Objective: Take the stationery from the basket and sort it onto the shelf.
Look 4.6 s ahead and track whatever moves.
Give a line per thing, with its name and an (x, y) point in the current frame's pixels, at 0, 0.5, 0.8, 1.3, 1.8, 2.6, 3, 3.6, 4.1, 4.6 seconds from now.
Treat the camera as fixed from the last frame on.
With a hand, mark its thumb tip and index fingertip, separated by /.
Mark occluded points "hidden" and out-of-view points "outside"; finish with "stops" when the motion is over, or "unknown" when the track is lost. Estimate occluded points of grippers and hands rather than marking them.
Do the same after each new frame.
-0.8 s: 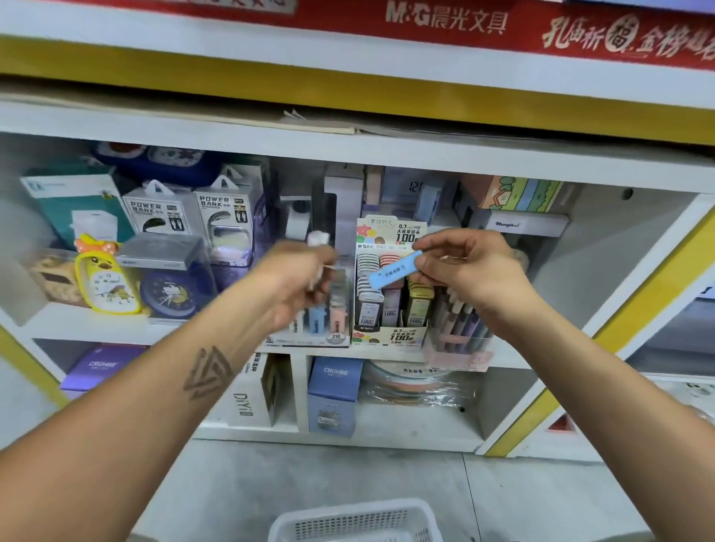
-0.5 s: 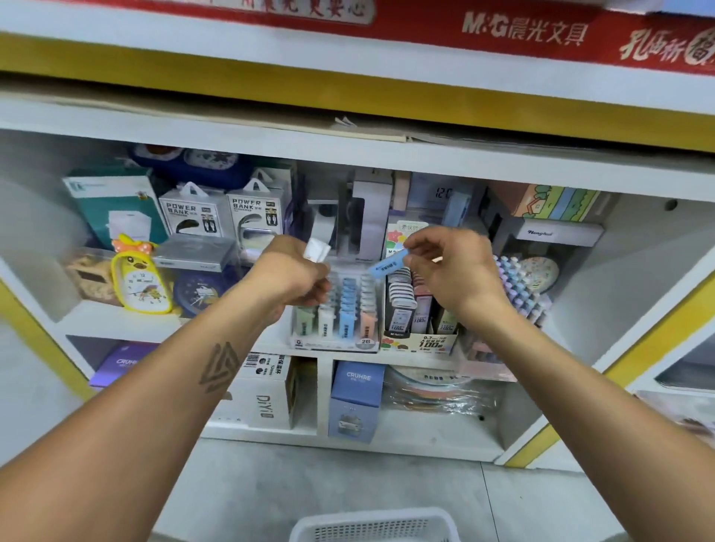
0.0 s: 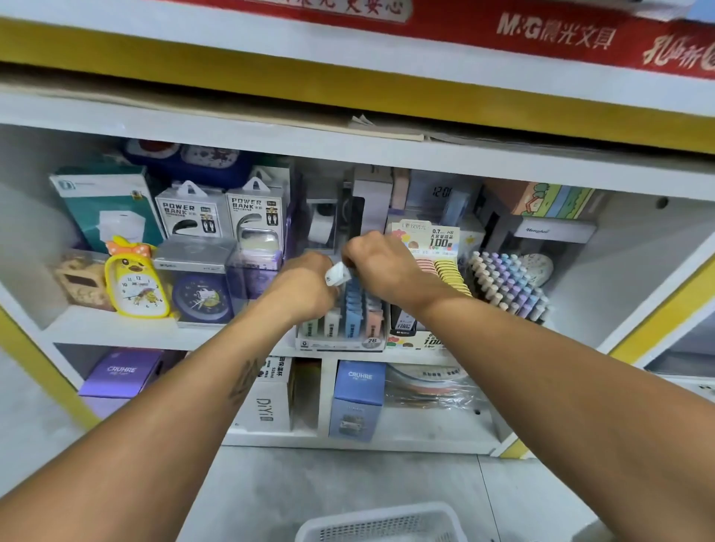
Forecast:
white pencil lead case: (336, 275) (327, 270) (325, 268) (337, 264) (354, 261) (360, 252) (370, 249) hidden hidden hidden
white pencil lead case: hidden hidden hidden (326, 293) (314, 263) (301, 239) (326, 283) (332, 287) (329, 277) (336, 262)
left hand: (339, 287)/(334, 286) (330, 286)/(329, 285) (326, 287)/(330, 283) (345, 289)/(351, 281) (335, 269)/(341, 273) (308, 257)/(310, 257) (323, 293)/(327, 294) (326, 297)/(331, 299) (325, 291)/(328, 292) (326, 276)/(332, 276)
right hand: (368, 260)/(354, 263) (370, 265)/(354, 265) (362, 265)/(347, 263) (346, 257)/(342, 248) (377, 260)/(373, 251) (362, 242)/(350, 225) (372, 238)/(366, 232) (373, 261)/(360, 259) (366, 258)/(358, 254) (350, 251)/(351, 245)

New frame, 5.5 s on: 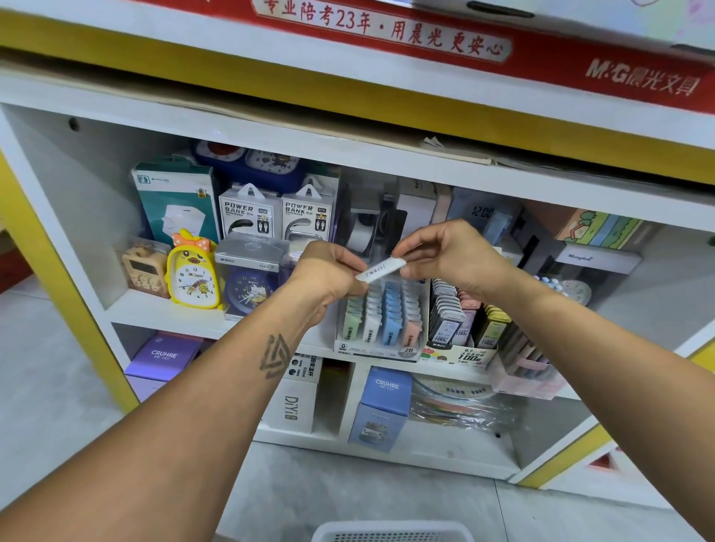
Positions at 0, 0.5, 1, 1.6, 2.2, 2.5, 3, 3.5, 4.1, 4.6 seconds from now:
left hand: (364, 292)/(363, 272) (371, 322)/(373, 292) (365, 321)/(372, 294) (413, 302)/(404, 274) (415, 307)/(407, 282) (424, 305)/(437, 289) (438, 302)/(448, 301) (441, 294)/(445, 286) (498, 303)/(484, 272) (509, 312)/(503, 279)
right hand: (401, 273)/(396, 257) (387, 257)/(385, 251) (378, 276)/(371, 272) (477, 260)/(467, 250) (436, 295)/(439, 269) (469, 307)/(460, 300) (456, 299)/(449, 298) (517, 291)/(491, 271) (511, 298)/(520, 269) (522, 313)/(531, 277)

